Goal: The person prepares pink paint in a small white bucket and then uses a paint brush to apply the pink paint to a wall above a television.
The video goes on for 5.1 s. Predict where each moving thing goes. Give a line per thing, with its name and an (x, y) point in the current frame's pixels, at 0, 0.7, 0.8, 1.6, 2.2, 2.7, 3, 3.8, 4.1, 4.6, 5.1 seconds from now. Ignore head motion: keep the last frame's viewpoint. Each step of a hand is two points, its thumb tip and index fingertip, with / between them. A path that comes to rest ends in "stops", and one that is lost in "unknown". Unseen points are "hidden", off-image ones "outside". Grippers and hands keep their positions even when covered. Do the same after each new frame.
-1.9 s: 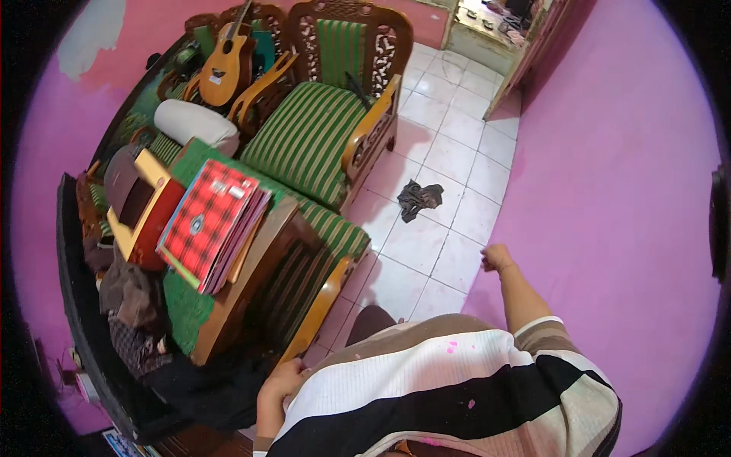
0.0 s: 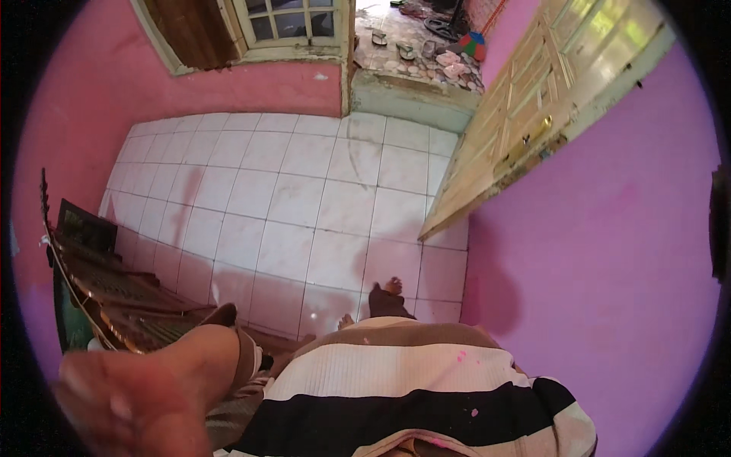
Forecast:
right hand: (459, 334)/(463, 335) (421, 218)/(422, 222) (422, 202)/(424, 205) (444, 115)/(445, 120) (458, 89)/(458, 95) (422, 17)/(421, 21) (424, 8)/(423, 13) (403, 35)/(404, 39) (404, 34)/(406, 39) (408, 20)/(407, 24) (419, 35)/(421, 42)

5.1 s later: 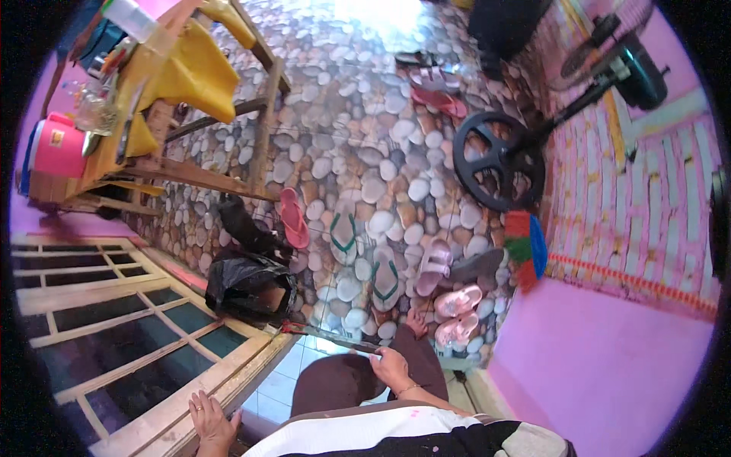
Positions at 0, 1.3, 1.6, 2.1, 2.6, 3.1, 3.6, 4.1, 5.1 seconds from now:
left hand: (239, 418)/(210, 401) (163, 147)/(142, 154) (158, 171)/(134, 164) (140, 154)/(112, 145) outside outside outside unknown
right hand: (371, 357)/(377, 354) (499, 369)/(502, 367) (518, 241)/(519, 243) (492, 41)/(493, 46) outside outside outside outside outside

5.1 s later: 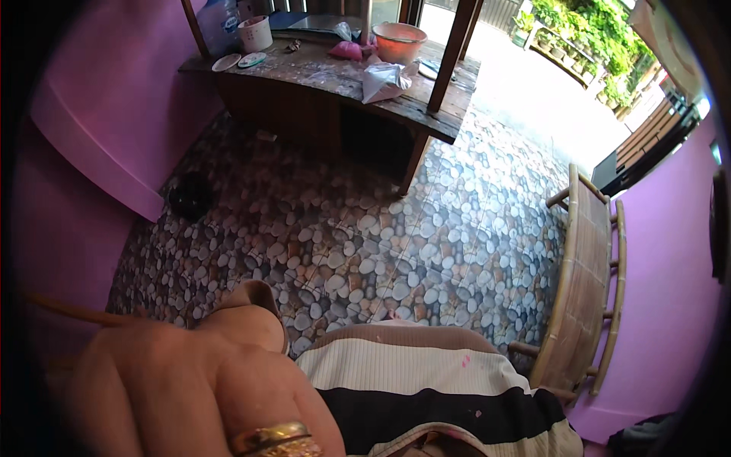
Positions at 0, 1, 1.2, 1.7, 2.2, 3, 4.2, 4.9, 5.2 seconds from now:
small white bucket of pink paint: (255, 33) (255, 33) (255, 33) (255, 33) (261, 34) (266, 25) (294, 46) stops
wide paint brush with whitish handle: hidden hidden hidden (251, 26) (251, 26) (259, 16) hidden (292, 25) (300, 26)
left hand: (106, 419)/(135, 426) (233, 89)/(232, 95) (229, 80)/(228, 87) (233, 49)/(238, 58) (252, 32)/(255, 36) (252, 31)/(258, 32) (280, 46)/(287, 47) (271, 36)/(272, 36) (285, 33)/(286, 30)
right hand: (477, 362)/(479, 363) (371, 148)/(373, 155) (333, 105)/(337, 108) (318, 80)/(321, 85) (300, 82)/(305, 88) (298, 87)/(301, 92) (298, 44)/(298, 44) (308, 28)/(313, 27) (316, 30)/(317, 32)

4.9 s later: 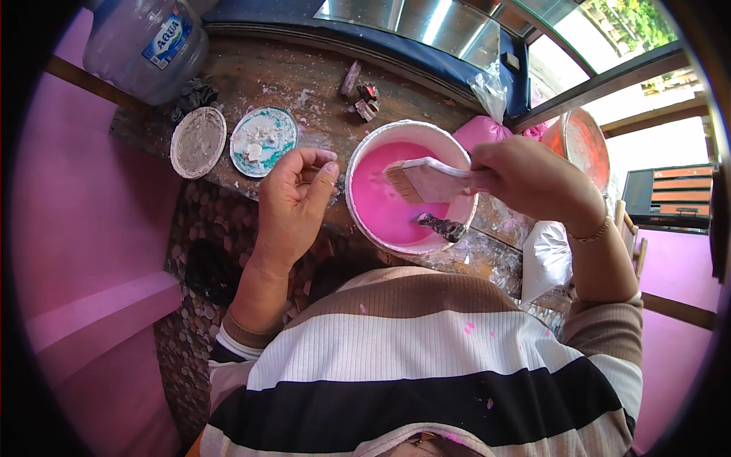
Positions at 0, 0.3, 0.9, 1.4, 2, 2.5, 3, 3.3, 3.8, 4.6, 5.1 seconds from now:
wide paint brush with whitish handle: (436, 181) (458, 179) (457, 179) (457, 186) (448, 196) (446, 197) (452, 199) (450, 204) (450, 207) (477, 187) (481, 183)
left hand: (331, 169)/(331, 155) (394, 176)/(383, 145) (429, 143)/(416, 151) (412, 127)/(418, 150) (424, 135)/(422, 153) (428, 142)/(415, 145) (434, 137)/(434, 143) (427, 138)/(425, 150) (427, 151)/(416, 164) (403, 136)/(410, 140) (396, 121)/(405, 133)
right hand: (479, 185)/(486, 173) (503, 208)/(496, 201) (478, 209)/(477, 204) (487, 221)/(487, 210) (467, 233)/(466, 230) (468, 235)/(471, 228) (486, 230)/(485, 200) (470, 238)/(474, 208) (467, 238)/(473, 214) (496, 218)/(503, 192) (503, 218)/(510, 197)

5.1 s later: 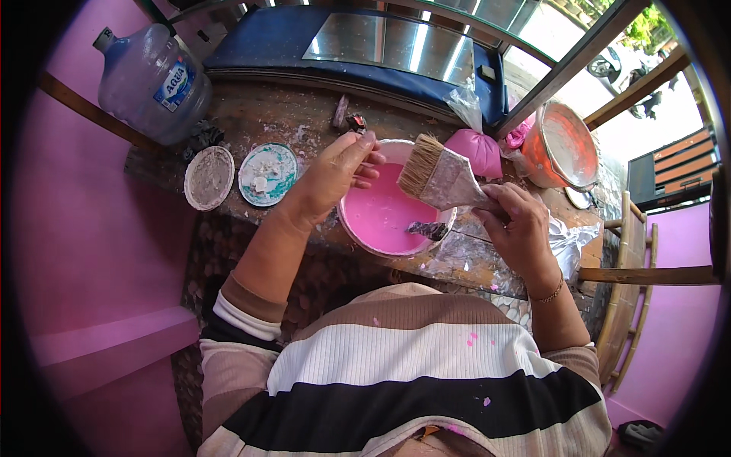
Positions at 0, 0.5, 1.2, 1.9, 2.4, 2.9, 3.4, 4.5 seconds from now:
wide paint brush with whitish handle: (448, 181) (422, 201) (475, 188) (516, 177) (485, 162) (484, 170) (456, 175) hidden
paint brush with orange-tipped yellow handle: (431, 162) (431, 162) (431, 162) (388, 163) (357, 168) (382, 172) (350, 200) (424, 159)
left hand: (369, 140)/(382, 150) (399, 144)/(396, 164) (411, 157)/(401, 158) (368, 140)/(349, 145) (311, 137)/(298, 145) (354, 190)/(343, 177) (304, 235)/(282, 246) (422, 194)/(422, 166)
right hand: (481, 212)/(485, 191) (450, 234)/(454, 210) (500, 226)/(505, 210) (533, 217)/(538, 206) (509, 201)/(514, 185) (510, 209)/(516, 192) (495, 203)/(497, 183) (438, 166)/(437, 153)

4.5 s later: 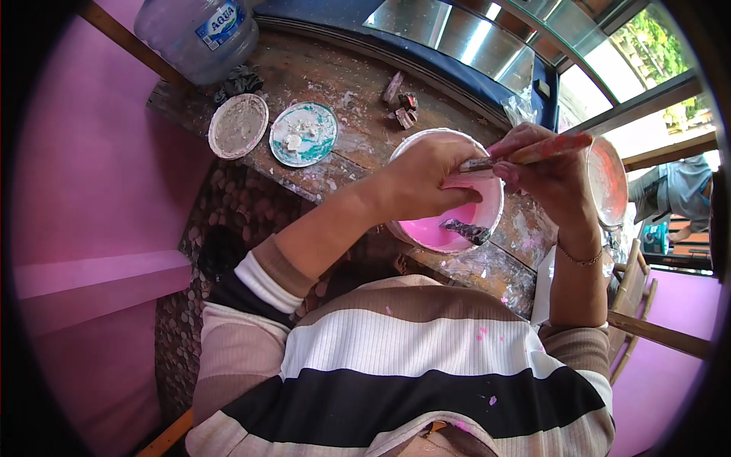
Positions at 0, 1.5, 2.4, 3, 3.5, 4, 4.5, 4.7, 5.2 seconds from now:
paint brush with orange-tipped yellow handle: (497, 162) (490, 200) (483, 198) (484, 200) (483, 207) (482, 210) (484, 197) stops
left hand: (477, 195)/(483, 167) (449, 224)/(475, 205) (439, 202)/(464, 158) (454, 184)/(467, 156) (447, 196)/(450, 179) (447, 196)/(451, 179) (444, 187)/(447, 165) stops
right hand: (503, 171)/(506, 159) (548, 233)/(534, 191) (522, 224)/(532, 218) (511, 227)/(538, 227) stops

